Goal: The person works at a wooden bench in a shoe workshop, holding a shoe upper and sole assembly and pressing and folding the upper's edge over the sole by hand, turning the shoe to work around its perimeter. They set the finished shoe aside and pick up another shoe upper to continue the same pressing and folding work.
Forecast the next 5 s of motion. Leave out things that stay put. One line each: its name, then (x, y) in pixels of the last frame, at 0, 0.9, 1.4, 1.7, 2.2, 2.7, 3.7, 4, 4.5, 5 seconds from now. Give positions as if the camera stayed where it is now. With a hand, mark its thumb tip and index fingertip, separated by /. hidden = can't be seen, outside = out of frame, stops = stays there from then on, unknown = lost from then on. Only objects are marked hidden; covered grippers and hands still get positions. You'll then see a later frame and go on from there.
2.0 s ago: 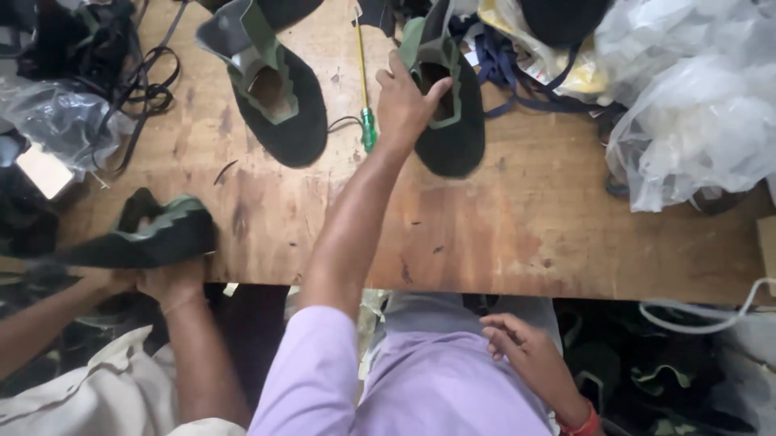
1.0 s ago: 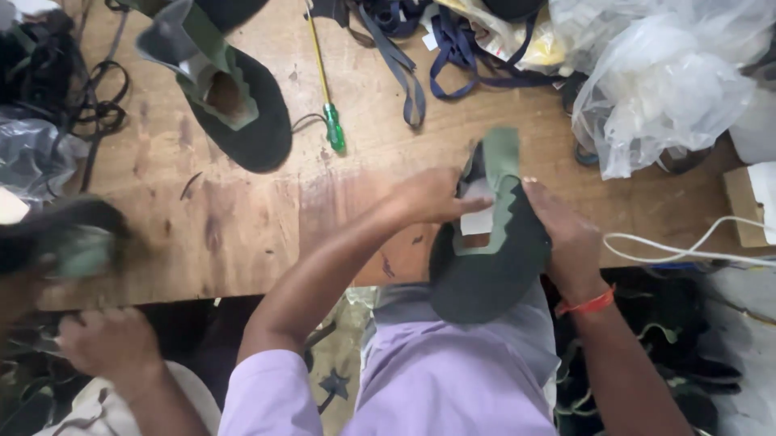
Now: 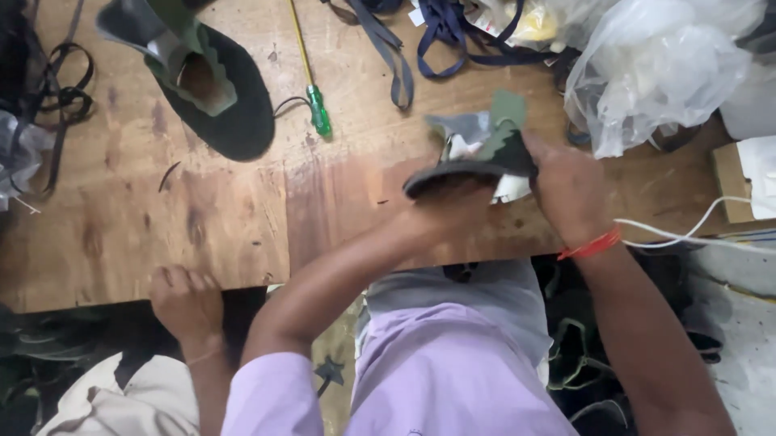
black and green shoe upper: (479, 155) (505, 122) (504, 151) (497, 145) (536, 106) (520, 129) (537, 147) (522, 120) (525, 148) (502, 116)
left hand: (486, 208)/(499, 192) (475, 167)/(477, 159) (491, 196)/(494, 171) (502, 190)/(500, 153) (506, 184)/(501, 152) (498, 188)/(498, 161) (500, 189)/(502, 174) (503, 158)/(505, 151) (485, 192)/(510, 181) (484, 145)/(494, 123)
right hand: (542, 161)/(525, 140) (505, 167)/(501, 136) (507, 170)/(516, 166) (486, 178)/(495, 170) (499, 134)/(509, 118) (507, 164)/(509, 164) (506, 182)/(511, 176) (505, 186)/(499, 169) (507, 178)/(520, 135) (512, 169)/(508, 153)

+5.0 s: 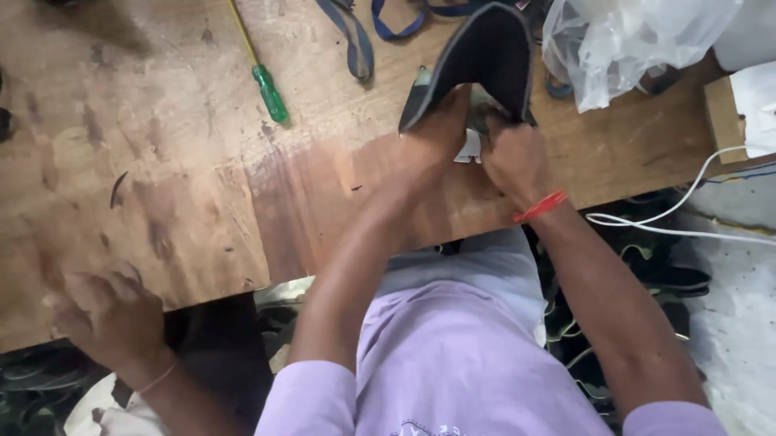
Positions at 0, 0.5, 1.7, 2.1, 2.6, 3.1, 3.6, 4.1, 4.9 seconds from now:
black and green shoe upper: (470, 73) (479, 101) (475, 117) (482, 104) (484, 98) (407, 92) (437, 106) (429, 111) (438, 108)
left hand: (455, 109)/(463, 82) (475, 111)/(474, 99) (463, 160)/(480, 124) (447, 184)/(440, 187) (450, 172)/(445, 173) (414, 113)/(422, 101) (442, 131)/(446, 93) (437, 123)/(444, 95) (453, 119)/(458, 101)
right hand: (488, 132)/(482, 115) (485, 139)/(490, 104) (473, 162)/(467, 120) (484, 148)/(476, 120) (491, 124)/(487, 112) (437, 139)/(439, 100) (452, 130)/(452, 119) (464, 136)/(456, 123) (468, 138)/(467, 127)

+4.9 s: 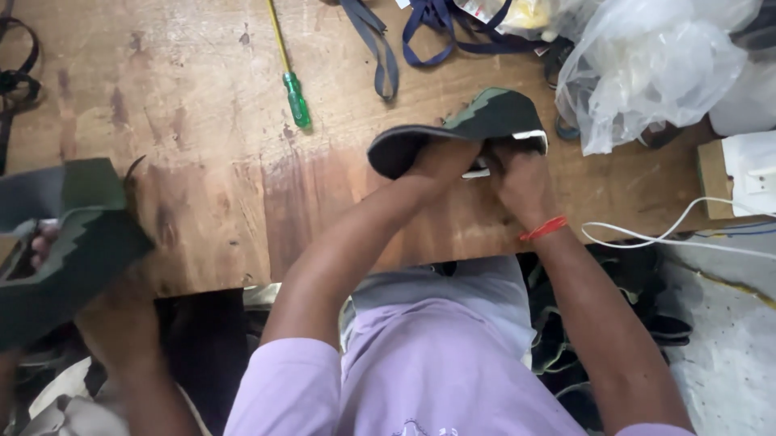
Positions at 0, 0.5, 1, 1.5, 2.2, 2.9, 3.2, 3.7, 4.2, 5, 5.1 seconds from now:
black and green shoe upper: (463, 131) (472, 122) (469, 139) (471, 141) (482, 141) (469, 136) (462, 143) (516, 139) (507, 150) stops
left hand: (476, 143)/(482, 126) (485, 142)/(495, 130) (467, 155)/(476, 128) (460, 161)/(465, 126) (467, 190)/(478, 160) (486, 200)/(470, 178) (498, 194)/(499, 157) (484, 185)/(449, 186) (464, 163)/(463, 146) (460, 164)/(473, 121) (460, 155)/(475, 117)
right hand: (489, 161)/(488, 151) (490, 172)/(492, 156) (474, 187)/(489, 152) (472, 197)/(482, 164) (485, 163)/(485, 155) (477, 173)/(471, 158) (522, 129)/(509, 97) (498, 192)/(474, 159) (496, 161)/(487, 140) (493, 167)/(474, 138) (492, 169)/(476, 136)

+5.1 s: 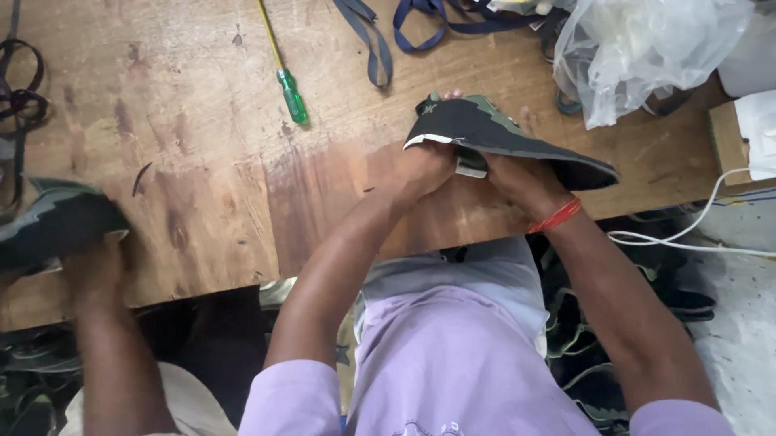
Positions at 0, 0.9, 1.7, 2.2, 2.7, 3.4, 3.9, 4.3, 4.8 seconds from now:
black and green shoe upper: (497, 137) (502, 125) (504, 135) (503, 147) (515, 140) (530, 152) hidden hidden hidden
left hand: (454, 143)/(465, 103) (457, 153)/(455, 140) (460, 164)/(459, 157) (485, 201)/(477, 152) (484, 243)/(493, 183) (464, 153)/(478, 101) (540, 239)/(552, 227) (341, 14)/outside outside
right hand: (486, 155)/(466, 122) (482, 131)/(485, 112) (494, 129)/(495, 116) (491, 190)/(480, 172) (506, 158)/(498, 146) (492, 200)/(473, 185) (611, 119)/(607, 106) (475, 172)/(483, 138) (467, 218)/(479, 185)

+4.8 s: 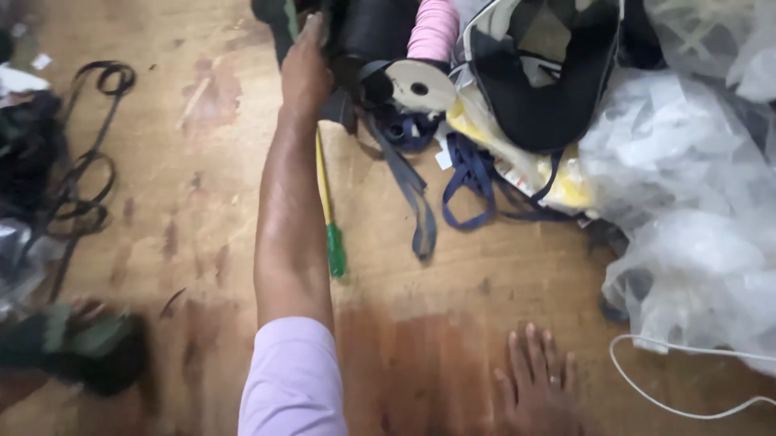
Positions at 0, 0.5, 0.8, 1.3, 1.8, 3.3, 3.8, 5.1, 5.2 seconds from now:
black and green shoe upper: (297, 30) (297, 16) (324, 41) outside outside (555, 319) (569, 320) (557, 336) (559, 344)
left hand: (318, 69)/(319, 21) (311, 64)/(304, 47) (378, 98)/(333, 79) outside (502, 368)/(489, 312) (514, 319)/(518, 306) (519, 331)/(524, 303) (503, 366)/(504, 352) (518, 388)/(516, 363)

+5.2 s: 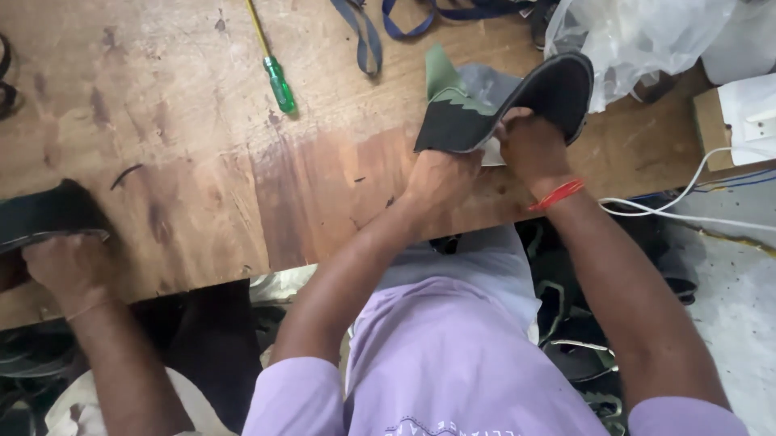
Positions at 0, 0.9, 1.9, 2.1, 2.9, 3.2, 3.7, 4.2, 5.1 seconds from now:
black and green shoe upper: (506, 104) (515, 82) (500, 128) (494, 130) (474, 86) (489, 128) (492, 113) (499, 105) (491, 112)
left hand: (477, 170)/(474, 155) (489, 157)/(480, 121) (482, 167)/(486, 138) (485, 167)/(487, 139) (449, 138)/(455, 127) (478, 157)/(489, 130) (481, 120)/(475, 106) (497, 112)/(492, 108) (480, 143)/(482, 131)
right hand: (498, 130)/(514, 123) (484, 102)/(492, 73) (484, 141)/(480, 117) (474, 152)/(477, 117) (493, 161)/(484, 138) (473, 159)/(485, 116) (497, 153)/(496, 132) (501, 149)/(504, 127) (478, 172)/(494, 135)

